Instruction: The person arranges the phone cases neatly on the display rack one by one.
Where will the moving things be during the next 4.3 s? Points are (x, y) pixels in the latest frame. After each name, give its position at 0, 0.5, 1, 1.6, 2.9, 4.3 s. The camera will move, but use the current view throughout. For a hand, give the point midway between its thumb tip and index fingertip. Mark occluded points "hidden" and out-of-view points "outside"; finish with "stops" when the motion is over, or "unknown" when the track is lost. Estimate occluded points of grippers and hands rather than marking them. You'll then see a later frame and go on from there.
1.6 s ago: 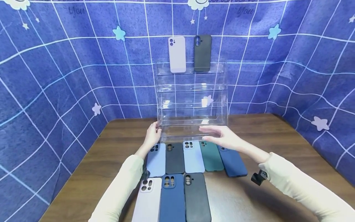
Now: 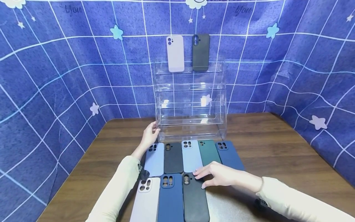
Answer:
black phone case: (195, 197) (197, 197) (196, 197) (197, 198) (200, 178) (208, 129)
right hand: (195, 182) (195, 181) (196, 182) (198, 184) (200, 158) (214, 113)

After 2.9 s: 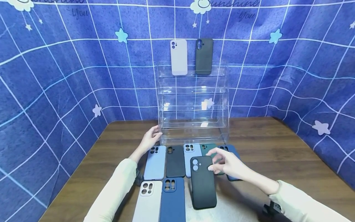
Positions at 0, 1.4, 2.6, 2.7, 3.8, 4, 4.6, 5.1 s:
black phone case: (203, 182) (212, 133) (213, 86) (213, 82) (210, 69) (209, 71) (207, 73) (207, 74)
right hand: (203, 162) (217, 117) (220, 72) (220, 69) (215, 59) (214, 60) (213, 66) (215, 69)

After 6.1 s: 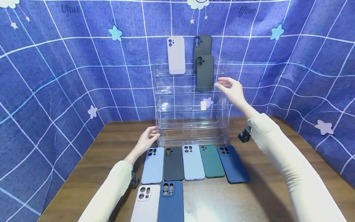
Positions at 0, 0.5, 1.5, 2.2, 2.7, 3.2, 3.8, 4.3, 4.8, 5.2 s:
right hand: (213, 81) (207, 93) (192, 128) (178, 150) (171, 171) (166, 190) (174, 192) (178, 191) (178, 194) (180, 195)

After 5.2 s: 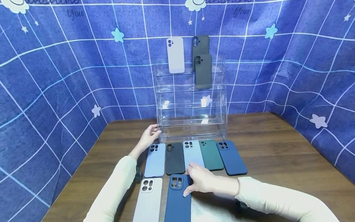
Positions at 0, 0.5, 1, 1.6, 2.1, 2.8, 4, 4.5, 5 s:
dark blue phone case: (178, 200) (179, 197) (181, 186) (185, 175) (186, 168) (190, 146) (196, 106) (191, 93) (187, 80)
right hand: (181, 186) (181, 182) (181, 167) (182, 155) (182, 150) (192, 128) (199, 89) (195, 76) (191, 64)

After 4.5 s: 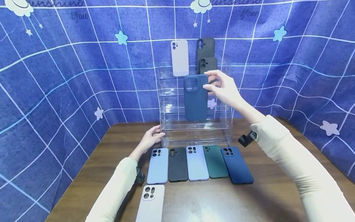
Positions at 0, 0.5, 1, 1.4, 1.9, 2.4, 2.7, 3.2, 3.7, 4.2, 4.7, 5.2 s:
dark blue phone case: (196, 98) (192, 85) (187, 79) (185, 74) (182, 70) (181, 75) stops
right hand: (200, 80) (196, 68) (191, 62) (189, 58) (187, 57) (185, 62) (186, 65) (188, 69) (191, 73) (191, 82) (188, 98) (188, 116)

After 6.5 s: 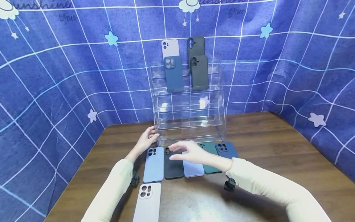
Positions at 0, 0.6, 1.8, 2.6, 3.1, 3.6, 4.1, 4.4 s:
pale pinkish-white phone case: (147, 206) (147, 206) (151, 206) (152, 205) (151, 207) (164, 207) (166, 207) (167, 205)
right hand: (166, 152) (155, 172) (159, 190) (159, 192) (157, 193) (164, 191) (168, 194) (168, 192)

